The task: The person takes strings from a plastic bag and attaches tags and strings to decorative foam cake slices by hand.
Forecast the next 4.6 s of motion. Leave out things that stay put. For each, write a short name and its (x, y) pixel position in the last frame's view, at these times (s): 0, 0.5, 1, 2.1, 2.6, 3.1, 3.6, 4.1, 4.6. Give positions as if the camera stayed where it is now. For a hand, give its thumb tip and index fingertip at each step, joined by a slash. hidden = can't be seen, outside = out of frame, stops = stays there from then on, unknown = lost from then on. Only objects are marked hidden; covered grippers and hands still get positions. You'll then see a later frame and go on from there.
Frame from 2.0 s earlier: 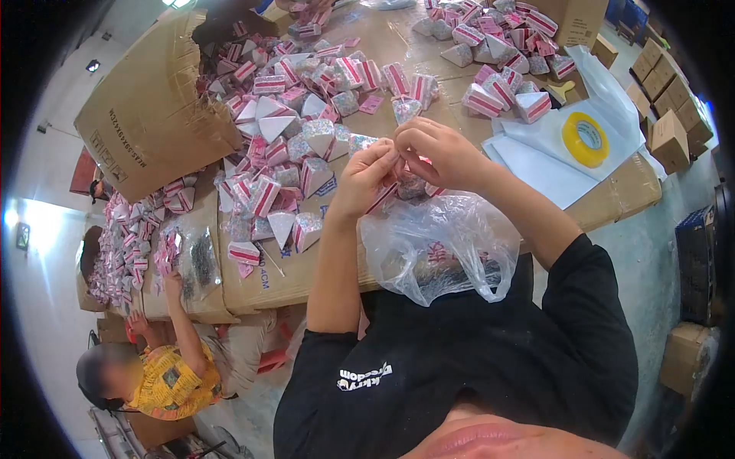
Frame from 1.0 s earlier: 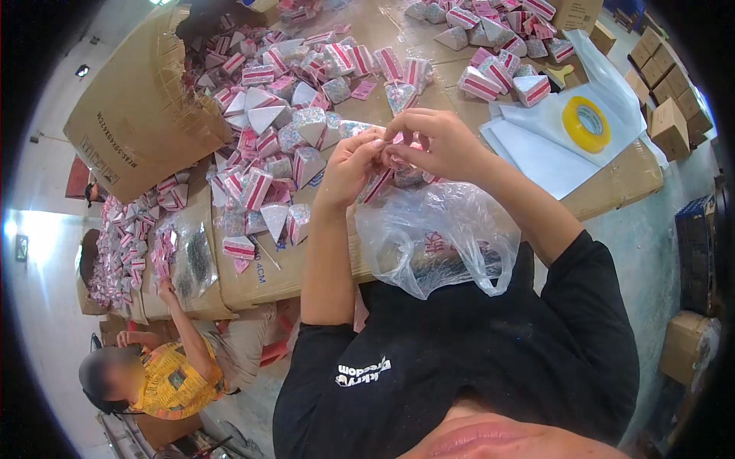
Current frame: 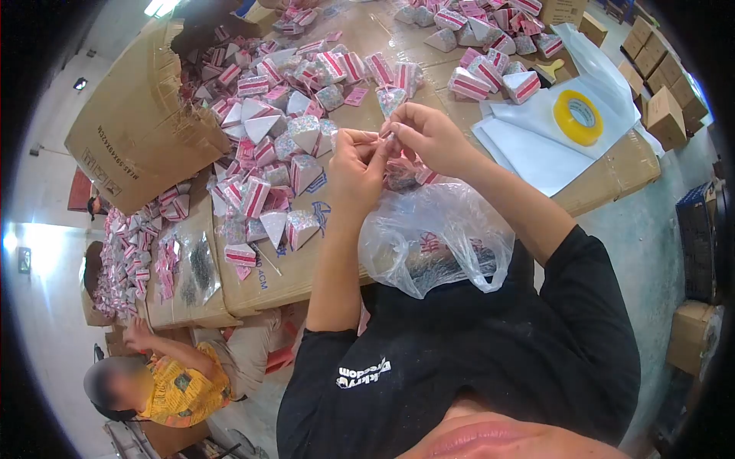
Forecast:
bunch of tagged foam cake slices: (404, 172) (408, 162) (389, 161) (394, 170) (392, 170) (397, 173) stops
left hand: (388, 141)/(372, 139) (383, 145)/(388, 143) (342, 130)/(359, 116) (372, 144)/(382, 147) (370, 139)/(383, 140) (383, 144)/(388, 152) stops
right hand: (392, 130)/(390, 134) (406, 90)/(403, 96) (404, 131)/(406, 126) (395, 151)/(392, 144) (392, 146)/(392, 134) (394, 146)/(394, 135) (395, 143)/(395, 131) (397, 148)/(394, 138) (398, 150)/(396, 140)

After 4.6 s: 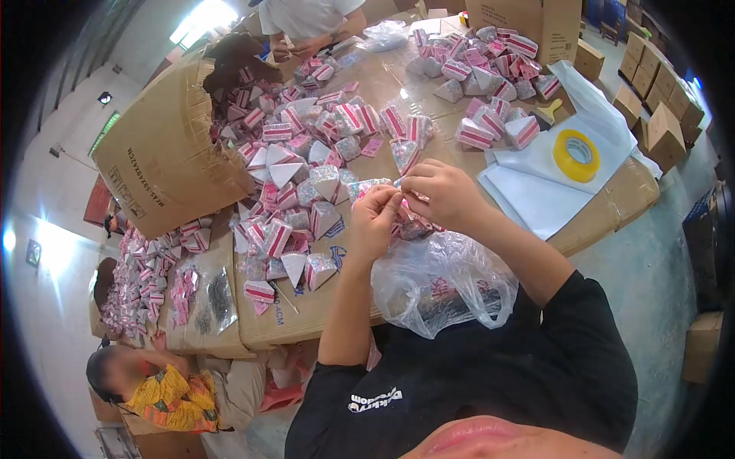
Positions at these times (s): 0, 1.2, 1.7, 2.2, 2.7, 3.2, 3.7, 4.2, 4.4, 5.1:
bunch of tagged foam cake slices: (410, 219) (415, 217) (413, 211) (413, 212) (414, 215) (418, 214) (428, 152) (458, 23) (458, 44) (441, 69)
left hand: (399, 196)/(405, 198) (398, 190)/(402, 193) (389, 187)/(395, 191) (395, 181)/(398, 179) (393, 187)/(394, 182) (394, 191)/(386, 177) (332, 289)/(333, 283) (348, 292)/(347, 287) stops
right hand: (409, 199)/(407, 190) (412, 162)/(410, 166) (403, 133)/(403, 134) (395, 171)/(396, 171) (392, 166)/(392, 166) (383, 158)/(382, 161) (392, 60)/(391, 51) outside (464, 6)/(471, 6) (463, 46)/(463, 42)

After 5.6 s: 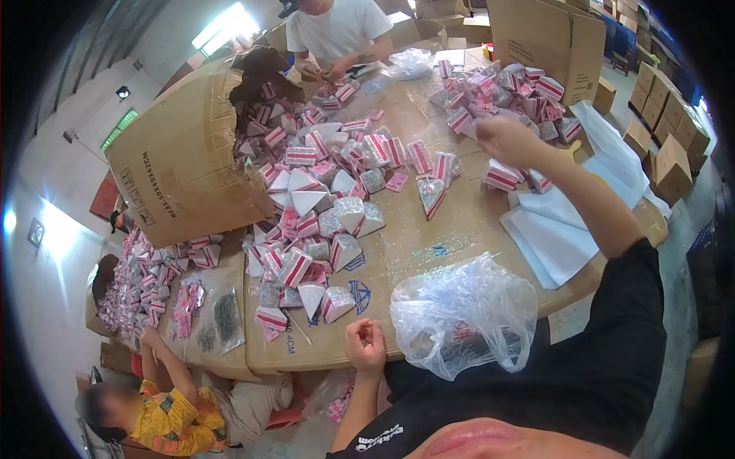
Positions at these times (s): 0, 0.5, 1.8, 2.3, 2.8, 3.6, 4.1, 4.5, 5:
clear plastic bag of strings: (463, 314) (463, 314) (453, 298) (457, 300) (454, 299) (449, 287) stops
thin pale string: hidden hidden hidden hidden hidden hidden (464, 302) (451, 302) (464, 320)
left hand: (375, 323)/(369, 323) (378, 328)/(372, 325) (379, 313)/(376, 308) (391, 321)/(381, 302) (442, 319)/(438, 303) (440, 302)/(430, 296) (447, 296)/(448, 293) (450, 302)/(450, 296) (444, 324)/(451, 312)
right hand: (481, 145)/(485, 140) (513, 332)/(508, 277) (507, 271)/(508, 267) (530, 273)/(533, 251) (467, 299)/(464, 280) (458, 285)/(460, 281) (482, 275)/(480, 275) (479, 303)/(481, 271) (455, 327)/(449, 312)

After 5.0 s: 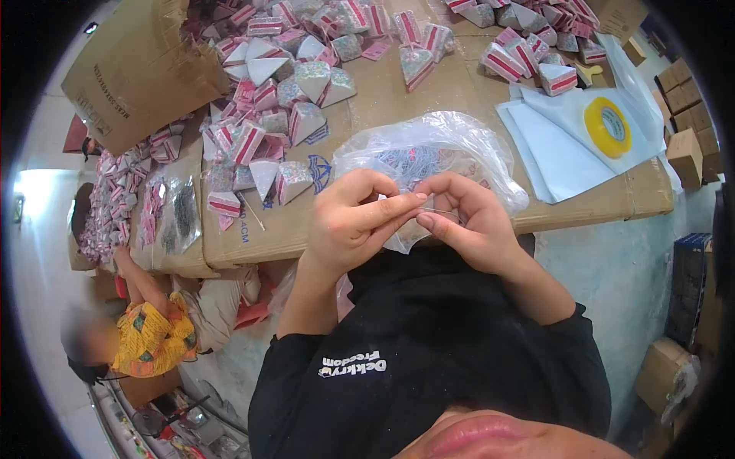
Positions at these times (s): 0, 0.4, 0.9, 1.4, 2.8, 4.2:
long threading needle: (252, 212) (252, 212) (252, 212) (252, 212) (395, 251) (410, 260)
thin pale string: (436, 211) (421, 200) (414, 204) (424, 221) (406, 200) (420, 207)
left hand: (410, 212)/(419, 196) (407, 208)/(409, 195) (402, 208)/(403, 196) (254, 223)/(247, 227) (388, 192)/(404, 168) (399, 192)/(412, 196)
right hand: (424, 219)/(417, 198) (426, 203)/(423, 199) (423, 206)/(416, 202) (417, 206)/(414, 203) (419, 214)/(420, 202) (426, 216)/(431, 210)

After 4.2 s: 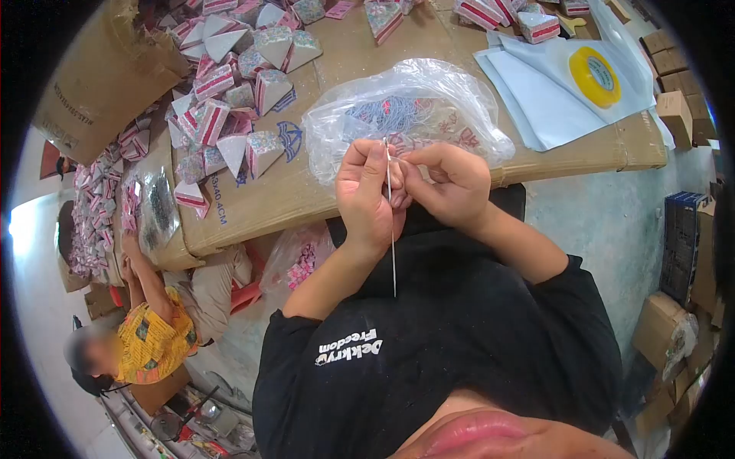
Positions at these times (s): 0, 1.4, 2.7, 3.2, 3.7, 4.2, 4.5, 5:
long threading needle: (392, 218) (394, 198) (347, 197) (298, 167) (265, 131) (278, 132) (284, 139) (306, 114)
thin pale string: (397, 160) (410, 149) (361, 155) (345, 142) (329, 141) (340, 141) (339, 149) (343, 122)
left hand: (372, 145)/(388, 148) (389, 155)/(389, 134) (328, 152)/(332, 143) (279, 135)/(284, 127) (261, 117)/(269, 105) (268, 120)/(280, 111) (266, 120)/(276, 109) (239, 110)/(239, 101)
right hand: (405, 169)/(410, 161) (426, 157)/(429, 150) (391, 169)/(386, 160) (392, 157)/(383, 156) (377, 173)/(373, 177) (384, 155)/(381, 160) (376, 166)/(373, 167) (390, 161)/(385, 163)

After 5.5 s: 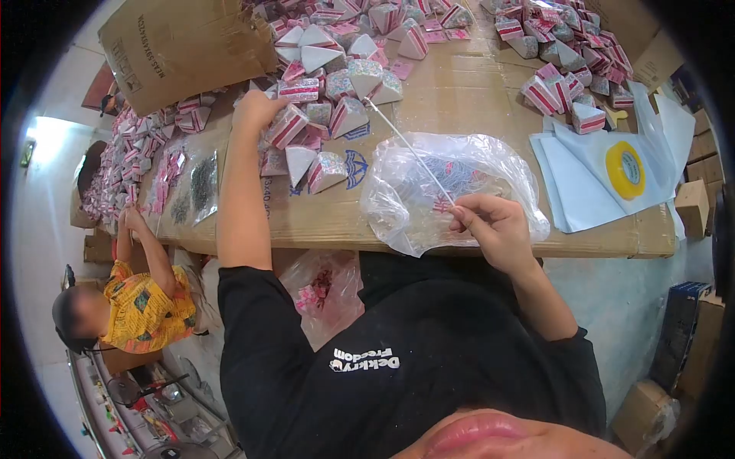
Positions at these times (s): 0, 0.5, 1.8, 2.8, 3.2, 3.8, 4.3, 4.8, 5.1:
long threading needle: (410, 151) (409, 157) (474, 94) (444, 108) (473, 86) (477, 90) (471, 85) (446, 79) (437, 84)
foam cake slice with pink tag: (266, 112) (291, 103) (474, 197) (475, 202) (486, 202) (480, 198) (480, 193) (476, 198) (468, 200)
foam cake slice with pink tag: hidden hidden (306, 92) (430, 87) (486, 145) (475, 146) (473, 146) (462, 148) (451, 153)
pink-striped foam cake slice: hidden hidden hidden hidden hidden hidden (321, 54) outside outside
left hand: (287, 101)/(267, 115) (269, 85)/(274, 84) (310, 67)/(298, 61) outside (301, 16)/(331, 7) (322, 82)/(308, 73) (324, 65)/(313, 39) outside outside
right hand: (459, 211)/(453, 209) (458, 219)/(454, 217) (495, 168)/(488, 160) (478, 181)/(467, 174) (500, 174)/(490, 166) (502, 170)/(494, 164) (500, 169)/(493, 162) (489, 174)/(478, 168) (480, 176)/(467, 166)

